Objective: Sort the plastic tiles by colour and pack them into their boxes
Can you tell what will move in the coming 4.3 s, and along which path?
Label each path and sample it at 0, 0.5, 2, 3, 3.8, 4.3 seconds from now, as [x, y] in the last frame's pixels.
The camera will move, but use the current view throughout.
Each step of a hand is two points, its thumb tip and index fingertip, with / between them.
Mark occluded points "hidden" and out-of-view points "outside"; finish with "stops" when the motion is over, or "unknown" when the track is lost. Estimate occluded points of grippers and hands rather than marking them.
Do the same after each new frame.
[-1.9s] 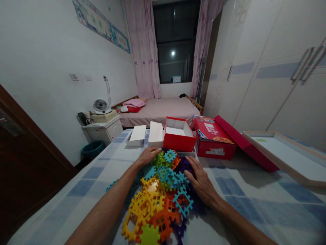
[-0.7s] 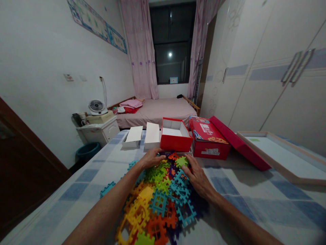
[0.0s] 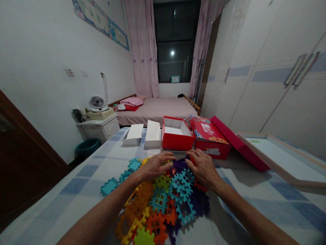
pile of colourful plastic tiles: [160, 194] [157, 194] [176, 195] [182, 196] [192, 187] [190, 190]
left hand: [173, 164]/[178, 159] [118, 181]/[118, 173] [168, 162]/[171, 155] [188, 164]/[193, 158] [171, 186]/[174, 176] [122, 192]/[122, 177]
right hand: [186, 159]/[185, 153] [170, 155]/[173, 158] [183, 218]/[172, 198] [202, 177]/[199, 179] [178, 216]/[171, 204] [196, 217]/[184, 197]

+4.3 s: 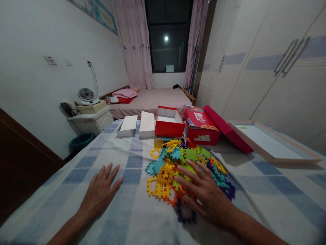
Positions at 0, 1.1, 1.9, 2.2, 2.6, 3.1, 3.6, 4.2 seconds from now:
pile of colourful plastic tiles: [181, 171] [185, 172] [183, 168] [182, 169] [176, 167] [178, 169] [175, 168] [176, 168]
left hand: [120, 179]/[118, 166] [132, 165]/[132, 156] [157, 145]/[158, 142] [158, 147]/[160, 147] stops
right hand: [186, 193]/[175, 178] [162, 167]/[158, 161] [178, 186]/[169, 174] [215, 184]/[221, 161] [187, 173]/[182, 155] [206, 181]/[206, 163] [177, 175]/[171, 156] [178, 188]/[174, 173]

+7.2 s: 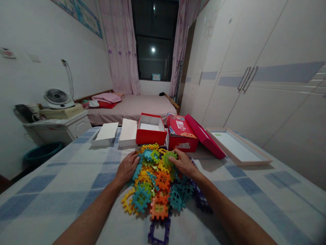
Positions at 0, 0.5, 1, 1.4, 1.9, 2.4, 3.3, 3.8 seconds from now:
magenta box lid: [205, 136] [205, 136] [205, 136] [205, 136] [205, 136] [205, 135] [183, 123] [184, 125]
lime green window tile: [169, 159] [156, 172] stops
purple window tile: [203, 202] [204, 201] [215, 175] [218, 172] [222, 167] stops
purple plastic tile: hidden [187, 165] [187, 165] [187, 165] [187, 165] [217, 163] stops
right hand: [169, 157]/[169, 157] [197, 190]/[196, 173] [209, 179]/[208, 169] [200, 163]/[198, 157] [192, 170]/[191, 165] [219, 156]/[223, 149] [183, 136]/[179, 131] [181, 163]/[186, 159]

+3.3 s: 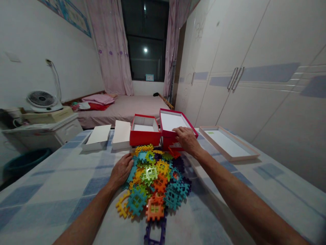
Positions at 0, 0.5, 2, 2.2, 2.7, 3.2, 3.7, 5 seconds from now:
purple plastic tile: [178, 163] [179, 162] [203, 154] stops
purple plastic tile: hidden hidden hidden [159, 158] [159, 158] [159, 157] [159, 159] [199, 159]
right hand: [177, 136]/[173, 131] [176, 163]/[181, 159] [174, 159]/[173, 151] [172, 158]/[170, 150] [168, 159]/[167, 163] [159, 163]/[162, 157] [162, 157]/[162, 160] [158, 164]/[158, 155]

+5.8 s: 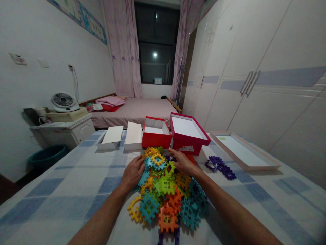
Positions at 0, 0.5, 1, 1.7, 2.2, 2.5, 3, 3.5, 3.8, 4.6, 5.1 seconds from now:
small bunch of purple tiles: [170, 158] [167, 155] [202, 157] [215, 161] stops
purple plastic tile: hidden hidden hidden [174, 165] [180, 157] [221, 157] [227, 162] [227, 162] [227, 162] hidden hidden
purple plastic tile: hidden hidden hidden hidden hidden [193, 172] [191, 171] [220, 158] [221, 160] hidden hidden
purple plastic tile: hidden hidden hidden hidden hidden hidden hidden hidden [208, 191] [208, 182] [212, 168]
teal plastic tile: hidden hidden hidden hidden hidden hidden hidden hidden [200, 199] [205, 193] [209, 176]
right hand: [173, 163]/[166, 151] [167, 162]/[165, 154] [200, 155]/[200, 154] [177, 161]/[172, 161] [182, 156]/[178, 155] [219, 152]/[218, 149] [190, 171]/[191, 170] [220, 156]/[218, 153] [205, 199]/[202, 186] [208, 178]/[203, 177] [216, 168]/[215, 165]

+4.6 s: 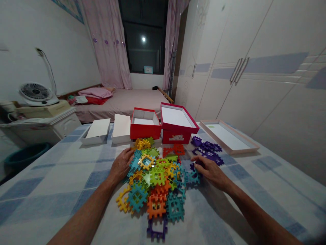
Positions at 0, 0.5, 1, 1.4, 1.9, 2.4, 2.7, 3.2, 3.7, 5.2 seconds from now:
purple plastic tile: [195, 167] [199, 154] [192, 161] [209, 144] [208, 145] hidden hidden hidden hidden hidden
teal plastic tile: [192, 177] [196, 161] [192, 177] [192, 177] hidden hidden hidden hidden hidden hidden
purple plastic tile: hidden hidden hidden hidden hidden hidden hidden [174, 159] [202, 148] [208, 147]
right hand: [195, 164]/[191, 162] [202, 153]/[202, 151] [194, 162]/[194, 160] [210, 142]/[210, 137] [178, 167]/[171, 158] [172, 171]/[171, 156] [169, 165]/[169, 154] [176, 159]/[173, 157] [197, 154]/[195, 143] [177, 182]/[176, 179]

